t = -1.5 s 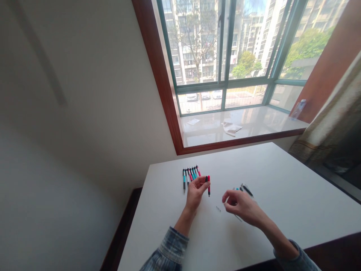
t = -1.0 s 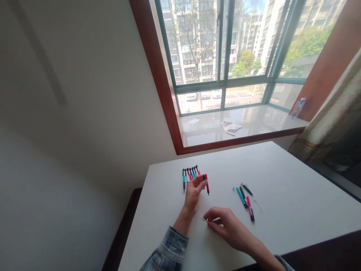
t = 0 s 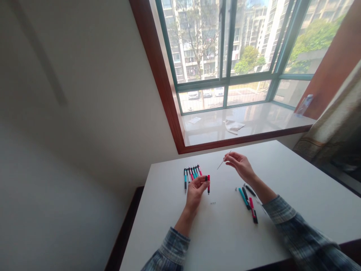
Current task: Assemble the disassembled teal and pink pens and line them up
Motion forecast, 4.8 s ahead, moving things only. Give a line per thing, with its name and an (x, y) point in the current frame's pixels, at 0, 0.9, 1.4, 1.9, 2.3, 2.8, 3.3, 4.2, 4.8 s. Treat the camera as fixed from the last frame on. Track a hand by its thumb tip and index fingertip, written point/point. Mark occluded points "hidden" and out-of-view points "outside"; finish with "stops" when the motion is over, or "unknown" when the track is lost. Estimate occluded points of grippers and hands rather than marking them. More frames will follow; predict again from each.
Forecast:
black grip of pink pen: (206, 178) (213, 181) (207, 176) (204, 175) (203, 173) (211, 179) (213, 182) stops
thin ink refill: (223, 162) (221, 168) (209, 169) (204, 169) (203, 164) (216, 171) (219, 173) stops
small metal spring: (213, 203) (213, 203) (213, 203) (213, 203) (217, 186) (224, 161) (225, 161) (224, 163) hidden
left hand: (211, 181)/(209, 177) (218, 182)/(216, 179) (211, 179)/(209, 176) (207, 177)/(205, 174) (207, 176)/(205, 173) (215, 182)/(213, 178) (218, 185)/(217, 182) stops
right hand: (228, 157)/(226, 158) (225, 163)/(223, 164) (217, 183)/(216, 180) (215, 201)/(212, 198) (215, 194)/(215, 195) (222, 166)/(220, 166) (224, 165)/(223, 163) (218, 175)/(217, 171) (217, 180)/(215, 175)

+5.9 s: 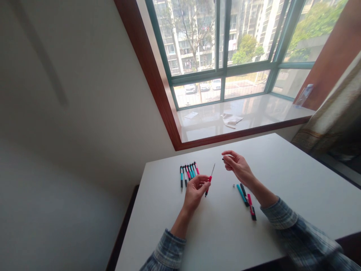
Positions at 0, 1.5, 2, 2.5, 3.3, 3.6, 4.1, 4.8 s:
black grip of pink pen: (224, 159) (220, 163) (213, 171) (216, 168) (214, 172) stops
right hand: (225, 156)/(223, 156) (219, 162)/(216, 162) (215, 172)/(211, 167) (214, 174)/(213, 170) (218, 166)/(215, 166) (217, 166)/(217, 167) (217, 167)/(214, 167) (216, 168)/(219, 170)

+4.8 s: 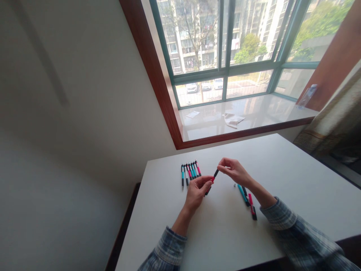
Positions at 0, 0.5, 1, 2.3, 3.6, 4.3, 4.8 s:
pink pen barrel: (210, 185) (210, 184) (210, 185) (211, 185) (214, 178) (213, 172) (202, 169)
black grip of pink pen: (216, 173) (215, 174) (215, 174) (215, 174) (219, 166) (221, 164) (212, 169)
left hand: (214, 181)/(214, 178) (214, 181)/(213, 178) (214, 181)/(214, 179) (215, 181)/(214, 178) (216, 182)/(218, 185) (205, 180)/(210, 172) (187, 169)/(191, 168)
right hand: (217, 168)/(220, 170) (217, 170)/(218, 173) (216, 171)/(214, 172) (215, 173)/(213, 175) (216, 168)/(223, 172) (221, 160)/(224, 167) (217, 167)/(215, 168)

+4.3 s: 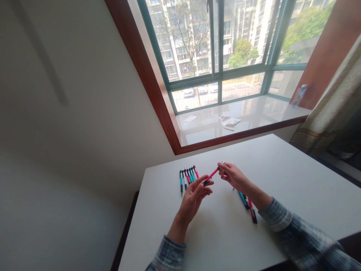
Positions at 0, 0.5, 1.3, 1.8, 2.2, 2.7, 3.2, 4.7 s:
pink pen barrel: (211, 176) (200, 174) (203, 169) (198, 173) stops
black grip of pink pen: (218, 168) (210, 173) (207, 177) (202, 182) stops
black grip of teal pen: (243, 194) (243, 194) (243, 194) (243, 194) (243, 194) (243, 194) (243, 194) (215, 182)
small silver pen tip: (233, 189) (233, 189) (233, 189) (233, 189) (233, 189) (233, 189) (233, 189) (230, 179)
left hand: (203, 185)/(208, 177) (185, 175)/(189, 173) (187, 182)/(187, 175) (188, 183)/(189, 176) (189, 183)/(189, 176) (192, 182)/(193, 175) (195, 182)/(196, 176) (222, 182)/(219, 180)
right hand: (218, 164)/(222, 170) (214, 171)/(213, 172) (208, 181)/(209, 183) (205, 190)/(203, 189) (222, 181)/(218, 182) (248, 198)/(236, 186) (245, 194)/(234, 183) (232, 179)/(230, 178)

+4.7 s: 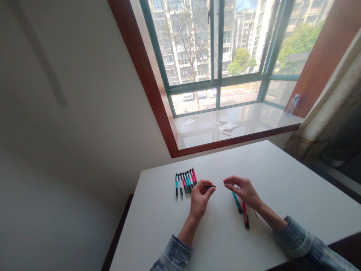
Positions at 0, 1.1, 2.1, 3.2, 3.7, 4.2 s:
teal pen barrel: (237, 202) (237, 202) (237, 202) (237, 202) (237, 202) (223, 195)
small silver pen tip: (225, 184) (220, 190) (219, 191) (217, 194) stops
right hand: (226, 184)/(224, 183) (221, 188)/(223, 196) (221, 193)/(222, 193) (233, 198)/(225, 182) (246, 217)/(228, 189) (228, 206)/(222, 178)

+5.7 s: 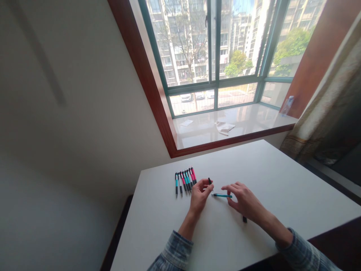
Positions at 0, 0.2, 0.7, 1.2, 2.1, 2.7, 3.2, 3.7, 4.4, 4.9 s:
teal pen barrel: (222, 196) (225, 188) (222, 196) (220, 192) (217, 189) (218, 191) (216, 188) stops
black grip of teal pen: (210, 181) (212, 183) (218, 188) (215, 188) (214, 184) (215, 185) (213, 184) stops
thin ink refill: hidden hidden hidden hidden hidden hidden hidden hidden (234, 206) (224, 185)
left hand: (215, 184)/(213, 183) (217, 186)/(217, 184) (223, 192)/(223, 189) (222, 191)/(221, 191) (218, 188)/(218, 186) (221, 189)/(220, 187) (218, 186)/(218, 186) stops
right hand: (230, 197)/(221, 191) (229, 188)/(224, 178) (221, 187)/(219, 176) (223, 187)/(222, 185) (226, 190)/(225, 191) (218, 181)/(216, 181) (236, 178)/(235, 179) (236, 198)/(238, 205) (232, 200)/(233, 202) (229, 184)/(228, 186)

